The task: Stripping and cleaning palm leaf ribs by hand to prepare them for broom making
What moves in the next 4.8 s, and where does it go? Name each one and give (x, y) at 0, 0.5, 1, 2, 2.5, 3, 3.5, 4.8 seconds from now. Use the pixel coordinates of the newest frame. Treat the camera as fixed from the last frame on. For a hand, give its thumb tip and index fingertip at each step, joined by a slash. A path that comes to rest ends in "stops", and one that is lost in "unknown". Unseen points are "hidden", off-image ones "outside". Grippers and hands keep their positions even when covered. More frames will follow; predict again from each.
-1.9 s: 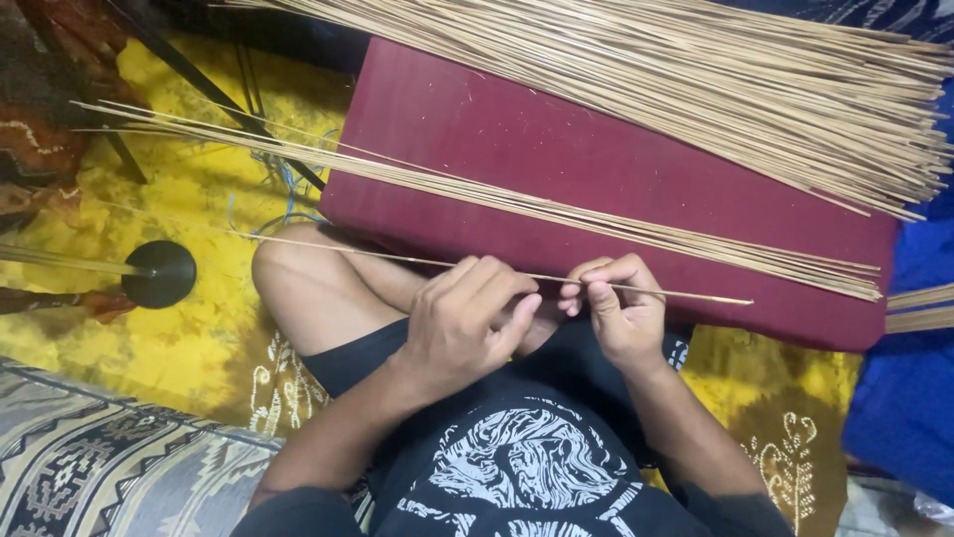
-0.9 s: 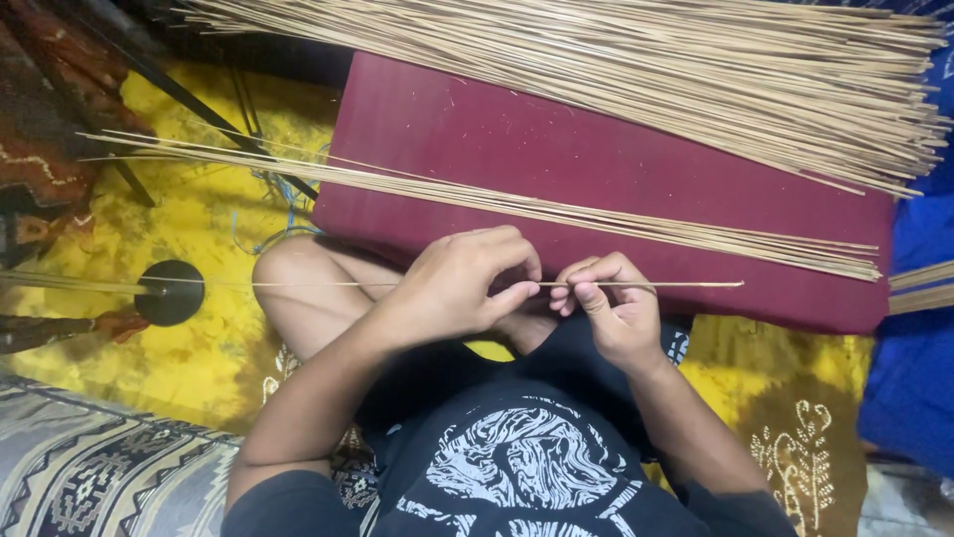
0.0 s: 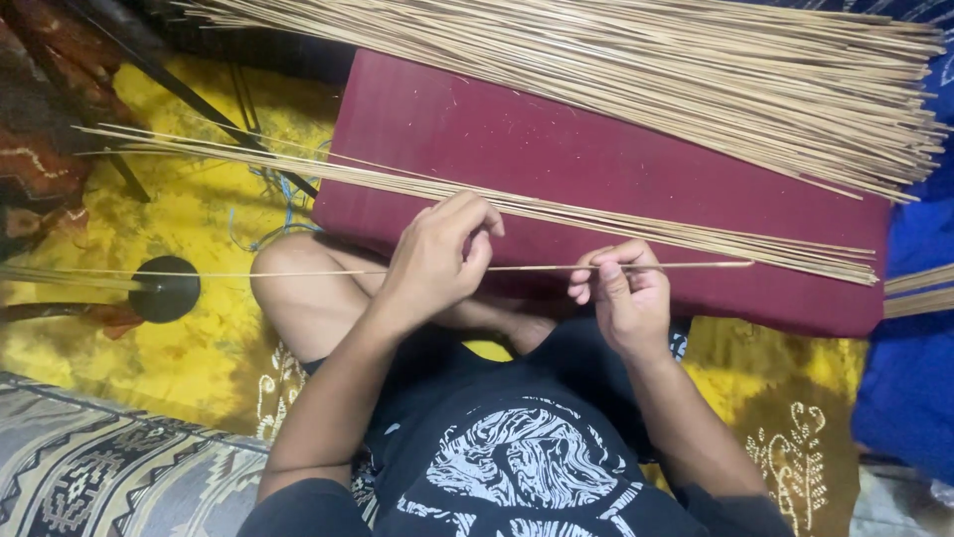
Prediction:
thin tan palm leaf rib: (358, 272) (324, 236) (370, 243) (403, 244) (402, 248) (411, 246) (452, 253) (487, 258)
left hand: (485, 240)/(496, 236) (486, 249)/(495, 225) (525, 261)/(548, 253) (528, 272)/(539, 260) (530, 276)/(534, 265) (528, 276)/(530, 271) (527, 276)/(530, 273) (510, 268)/(516, 261)
right hand: (611, 260)/(599, 260) (625, 240)/(613, 237) (585, 262)/(577, 258) (566, 271)/(563, 268) (565, 276)/(562, 273) (560, 281)/(557, 278) (551, 286)/(548, 286) (533, 278)/(534, 275)

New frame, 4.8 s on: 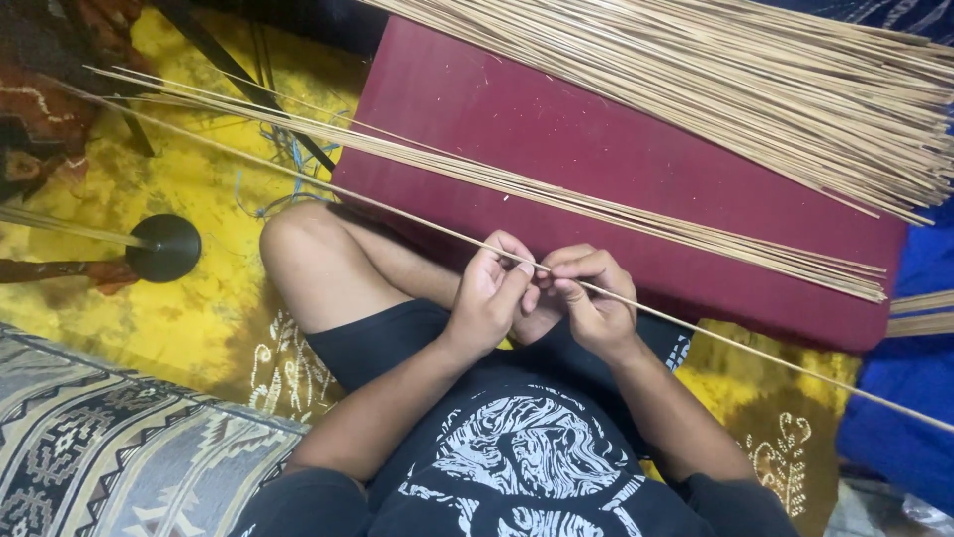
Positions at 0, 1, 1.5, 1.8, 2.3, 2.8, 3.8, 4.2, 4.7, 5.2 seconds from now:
thin tan palm leaf rib: (507, 254) (513, 254) (498, 246) (461, 232) (461, 223) (473, 230) (476, 232) (463, 197) (481, 221) (495, 223)
left hand: (528, 265)/(534, 258) (528, 268)/(538, 263) (523, 259)/(536, 255) (481, 238)/(488, 234) (476, 229)/(491, 210) (535, 250)/(544, 240) (510, 250)/(520, 246) (345, 185)/(328, 170) (543, 239)/(557, 227) (538, 245)/(544, 242)
right hand: (554, 277)/(554, 274) (560, 277)/(560, 275) (577, 264)/(574, 262) (599, 250)/(594, 248) (603, 246)/(598, 242) (572, 247)/(569, 245) (577, 247)/(573, 251) (611, 229)/(607, 232) (586, 240)/(583, 242) (558, 253)/(561, 252)

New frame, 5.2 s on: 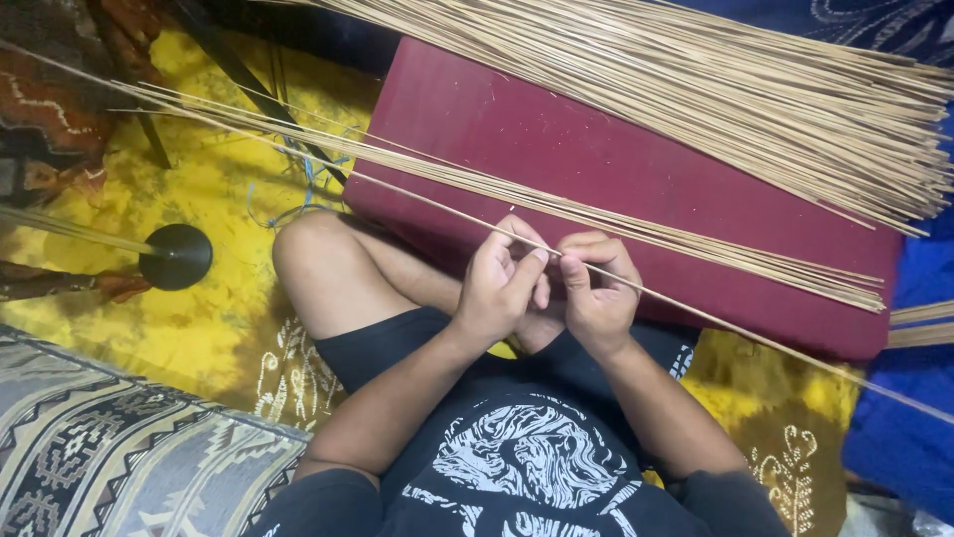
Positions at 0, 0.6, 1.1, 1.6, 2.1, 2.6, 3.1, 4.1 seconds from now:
thin tan palm leaf rib: (499, 230) (506, 241) (506, 244) (509, 247) (517, 254) (518, 247) (528, 249) (520, 252)
right hand: (560, 259)/(564, 259) (565, 254)/(564, 255) (572, 253)/(569, 262) (571, 260)/(567, 264) (562, 274)/(560, 269) (583, 266)/(579, 265) (559, 269)/(558, 266) (598, 258)/(592, 263)

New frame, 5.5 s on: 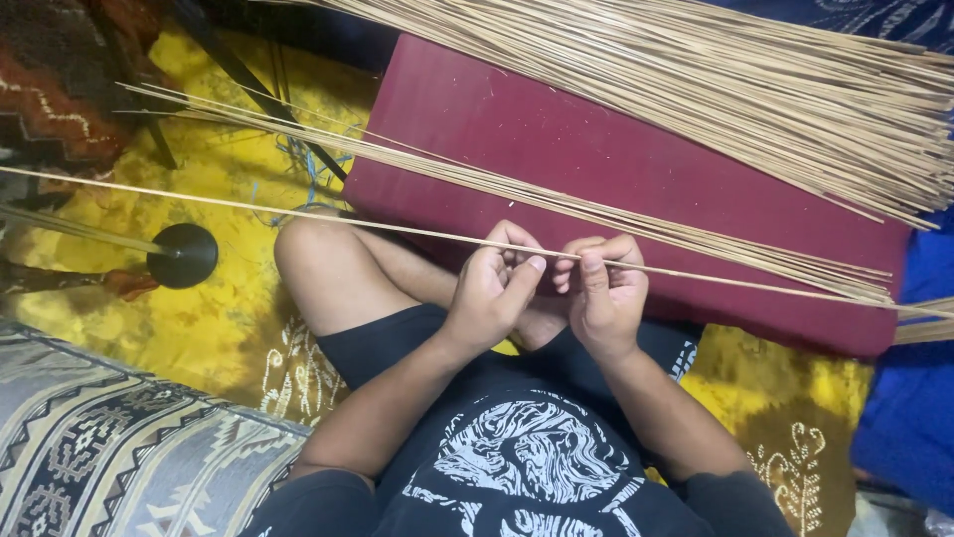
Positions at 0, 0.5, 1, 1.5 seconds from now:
right hand: (591, 252)/(585, 258) (561, 269)/(561, 269) (586, 257)/(583, 264) (577, 256)/(574, 260)

